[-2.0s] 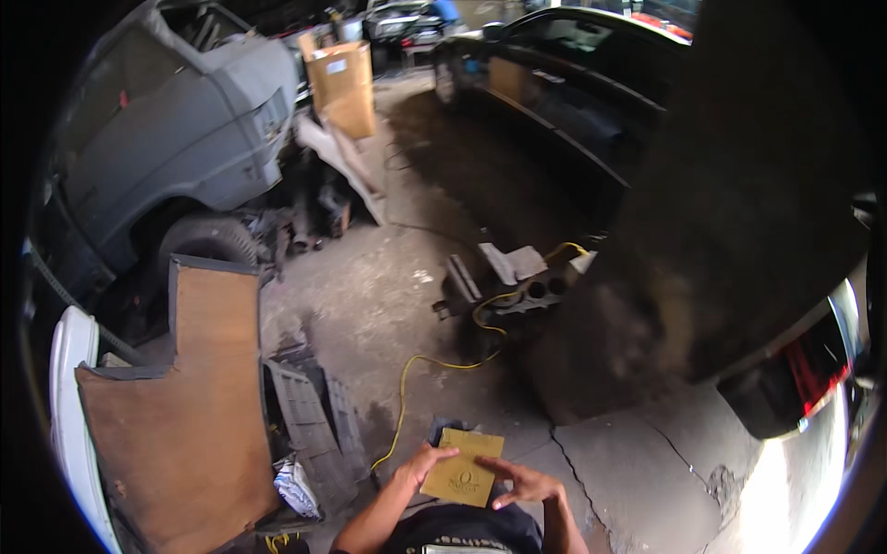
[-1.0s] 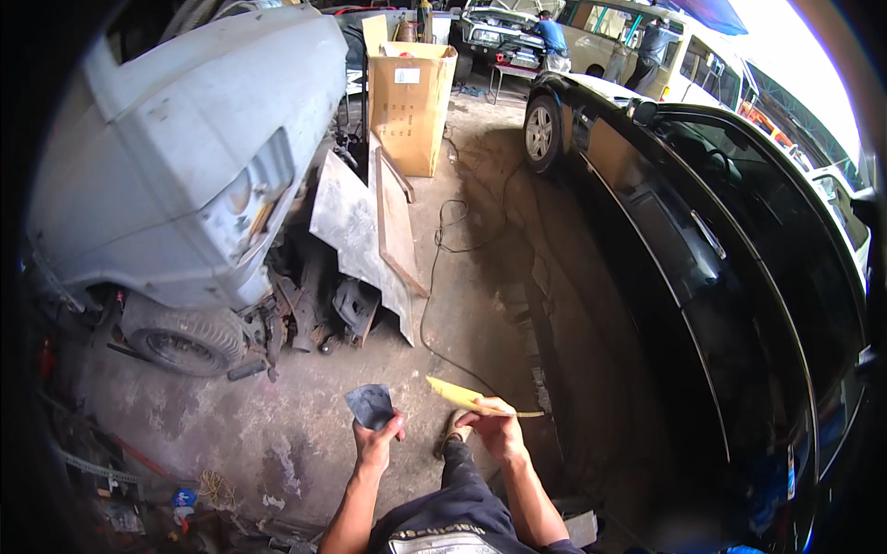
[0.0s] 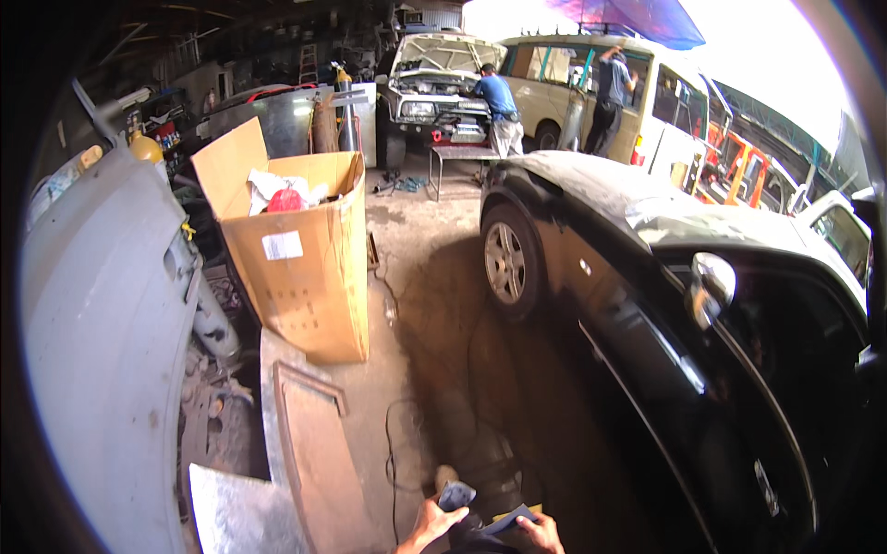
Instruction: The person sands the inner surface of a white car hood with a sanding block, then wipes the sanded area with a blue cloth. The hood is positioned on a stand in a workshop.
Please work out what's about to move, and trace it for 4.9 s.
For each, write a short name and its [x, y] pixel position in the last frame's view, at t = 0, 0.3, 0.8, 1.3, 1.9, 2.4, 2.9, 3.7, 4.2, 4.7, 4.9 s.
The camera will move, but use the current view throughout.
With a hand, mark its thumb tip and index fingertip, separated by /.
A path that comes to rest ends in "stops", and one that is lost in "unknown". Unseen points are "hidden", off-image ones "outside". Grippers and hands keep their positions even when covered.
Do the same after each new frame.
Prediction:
black sandpaper sheet with yellow backing: [510, 519] [433, 380] [409, 268] [428, 178] [406, 145] [382, 140] [351, 131] [289, 149] [268, 170] [282, 158] [284, 169]
small worn gray sandpaper piece: [456, 496] [390, 381] [383, 273] [394, 201] [389, 150] [363, 137] [333, 137] [285, 150] [258, 173] [272, 164] [275, 170]
left hand: [467, 510]/[459, 502] [412, 388]/[400, 384] [377, 267]/[389, 274] [399, 200]/[399, 203] [394, 151]/[393, 152] [369, 137]/[367, 138] [338, 136]/[337, 137] [289, 148]/[289, 149] [264, 172]/[263, 173] [277, 163]/[276, 164] [280, 169]/[278, 171]
right hand: [517, 517]/[518, 520] [440, 377]/[443, 378] [418, 269]/[421, 274] [431, 174]/[431, 174] [410, 140]/[405, 145] [383, 135]/[379, 139] [346, 130]/[346, 132] [290, 148]/[288, 150] [272, 167]/[272, 170] [286, 156]/[287, 157] [291, 155]/[289, 158]

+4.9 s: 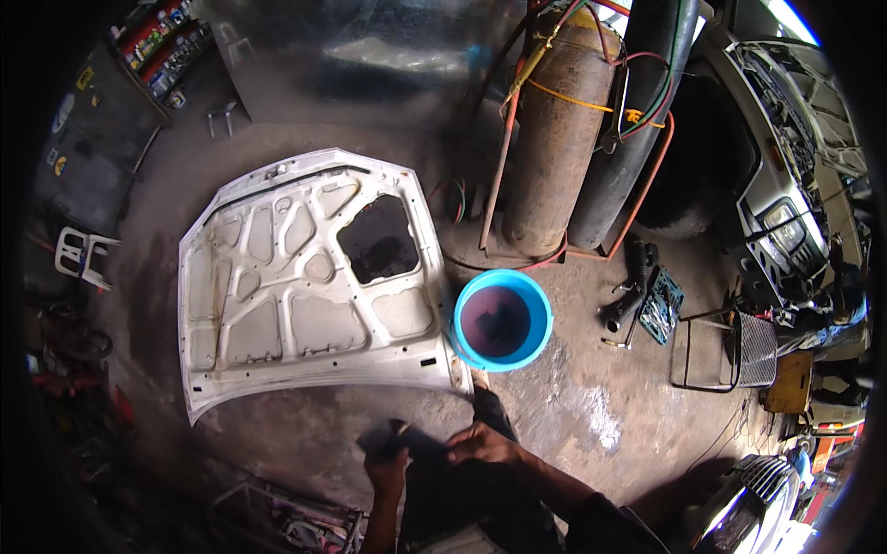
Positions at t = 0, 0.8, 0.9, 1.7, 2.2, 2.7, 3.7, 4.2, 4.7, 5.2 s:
black sandpaper sheet with yellow backing: [423, 445] hidden hidden hidden [335, 515] [190, 492] [117, 423] [93, 335] [102, 255] [125, 188]
small worn gray sandpaper piece: [381, 440] hidden hidden hidden [360, 502] [246, 508] [150, 447] [113, 348] [126, 255] [165, 189]
blue cloth: hidden [522, 330] [514, 316] [348, 272] [359, 260] stops
left hand: [406, 453]/[394, 443] [448, 503]/[425, 497] [447, 503]/[421, 492] [417, 537]/[403, 531] [329, 525]/[320, 525] [191, 508]/[187, 507] [114, 433]/[114, 434] [87, 337]/[87, 334] [100, 253]/[102, 244] [126, 185]/[133, 173]
right hand: [463, 454]/[449, 450] [521, 333]/[521, 329] [521, 321]/[523, 320] [406, 303]/[409, 312] [439, 426]/[443, 428] [284, 409]/[296, 415] [187, 425]/[192, 426] [106, 323]/[110, 323] [100, 248]/[105, 247] [123, 182]/[130, 183]

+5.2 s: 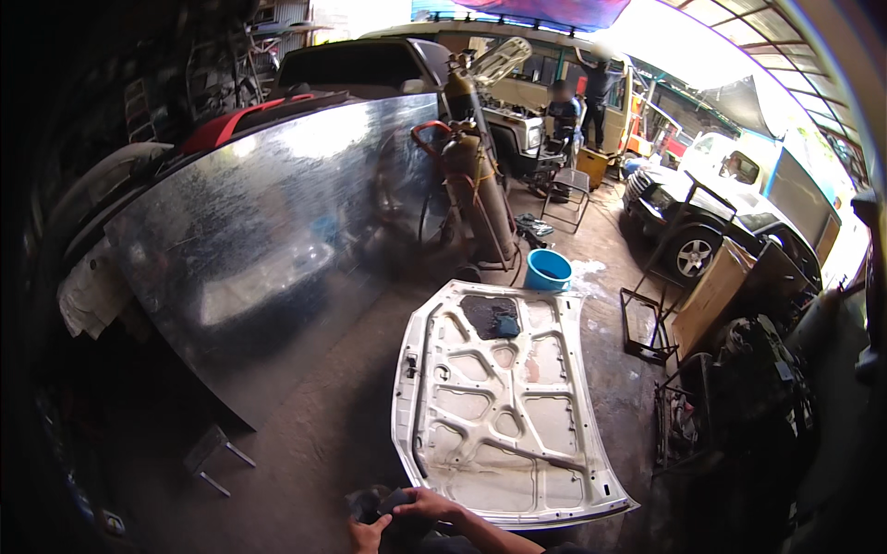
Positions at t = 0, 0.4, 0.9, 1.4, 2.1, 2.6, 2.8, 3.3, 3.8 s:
black sandpaper sheet with yellow backing: [402, 514] [365, 434] [400, 357] [451, 406] [438, 201] [445, 180] [448, 188] [446, 225] [424, 272]
small worn gray sandpaper piece: [366, 504] [343, 450] [400, 381] [509, 415] stops
left hand: [390, 517]/[372, 498] [335, 439]/[337, 427] [329, 339]/[333, 340] [359, 299]/[362, 300] [437, 194]/[441, 198] [443, 174]/[446, 177] [450, 183]/[452, 186] [449, 220]/[451, 221] [424, 268]/[425, 268]
right hand: [395, 508]/[392, 504] [349, 427]/[347, 424] [401, 343]/[403, 347] [466, 402]/[464, 406] [440, 196]/[445, 199] [444, 177]/[451, 182] [449, 183]/[455, 187] [455, 223]/[455, 227] [432, 271]/[431, 272]

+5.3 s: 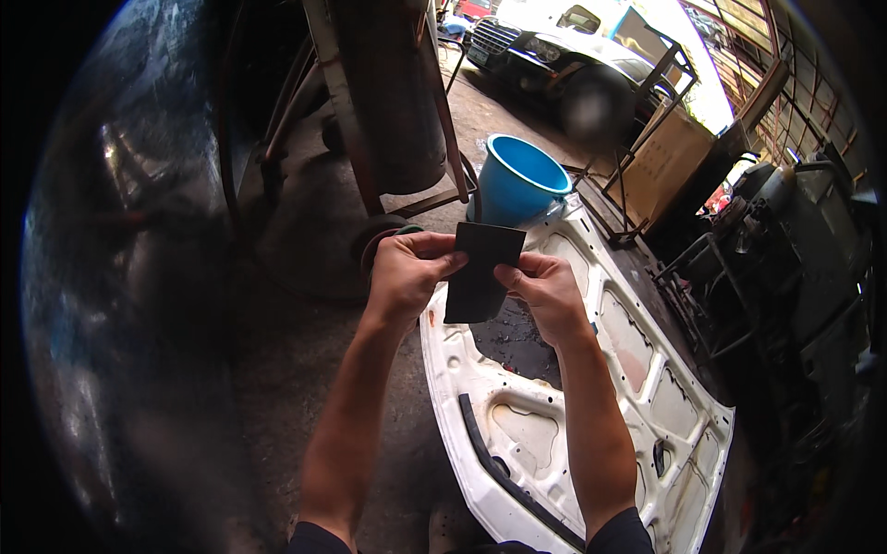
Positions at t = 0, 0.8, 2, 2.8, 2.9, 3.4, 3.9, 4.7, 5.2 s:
black sandpaper sheet with yellow backing: [481, 271] [455, 269] [461, 268] [424, 261] [421, 263] [333, 279] [325, 309] [391, 305] [414, 320]
blue cloth: [579, 326] [579, 326] [579, 326] [579, 326] [579, 326] [569, 334] [570, 333] [503, 262] [598, 353]
left hand: [469, 256]/[467, 240] [435, 246]/[434, 233] [442, 248]/[441, 237] [398, 256]/[398, 246] [399, 260]/[398, 249] [339, 268]/[342, 258] [318, 325]/[314, 291] [427, 332]/[434, 308] [449, 354]/[455, 332]
right hand: [496, 268]/[489, 263] [473, 242]/[476, 249] [478, 291]/[479, 289] [470, 270]/[471, 267] [468, 268]/[470, 265] [549, 331]/[549, 312] [560, 351]/[580, 319] [505, 260]/[509, 239] [607, 347]/[617, 334]

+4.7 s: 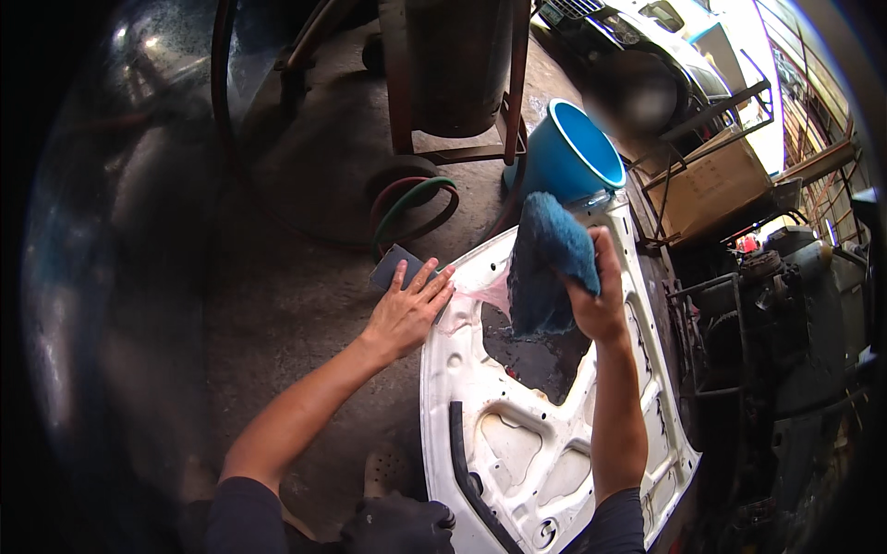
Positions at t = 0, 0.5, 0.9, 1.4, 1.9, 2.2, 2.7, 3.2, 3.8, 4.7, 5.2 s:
black sandpaper sheet with yellow backing: [398, 270] [421, 294] [440, 367] [484, 365] [462, 309] [460, 325] [462, 328] [464, 312] stops
blue cloth: [550, 263] [613, 387] [587, 422] stops
left hand: [433, 312]/[449, 286] [452, 346]/[465, 320] [463, 412]/[483, 394] [479, 427]/[509, 406] [437, 309]/[426, 283] [444, 295]/[435, 279] [442, 283]/[437, 282] stops
right hand: [557, 266]/[572, 244] [627, 390]/[640, 377] [579, 417]/[600, 404] [526, 394]/[508, 361] [458, 343]/[460, 308] [441, 348]/[458, 321] [456, 304]/[479, 308] [448, 300]/[476, 311] [448, 299]/[481, 309] stops

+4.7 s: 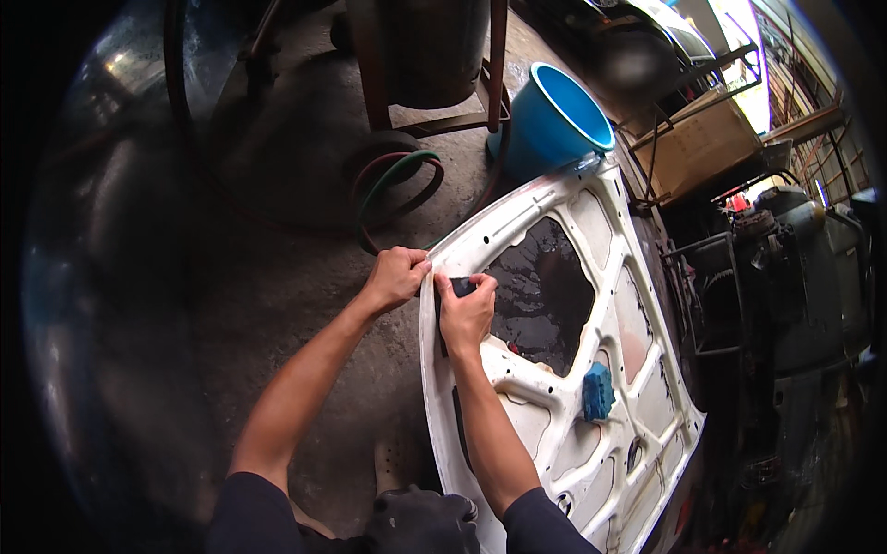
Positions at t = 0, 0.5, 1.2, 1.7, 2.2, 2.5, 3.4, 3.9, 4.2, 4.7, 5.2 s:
black sandpaper sheet with yellow backing: [460, 289] [455, 295] [452, 308] [453, 298] [450, 290] [449, 298] [448, 299] [449, 295] [451, 307] [464, 308] [467, 306]

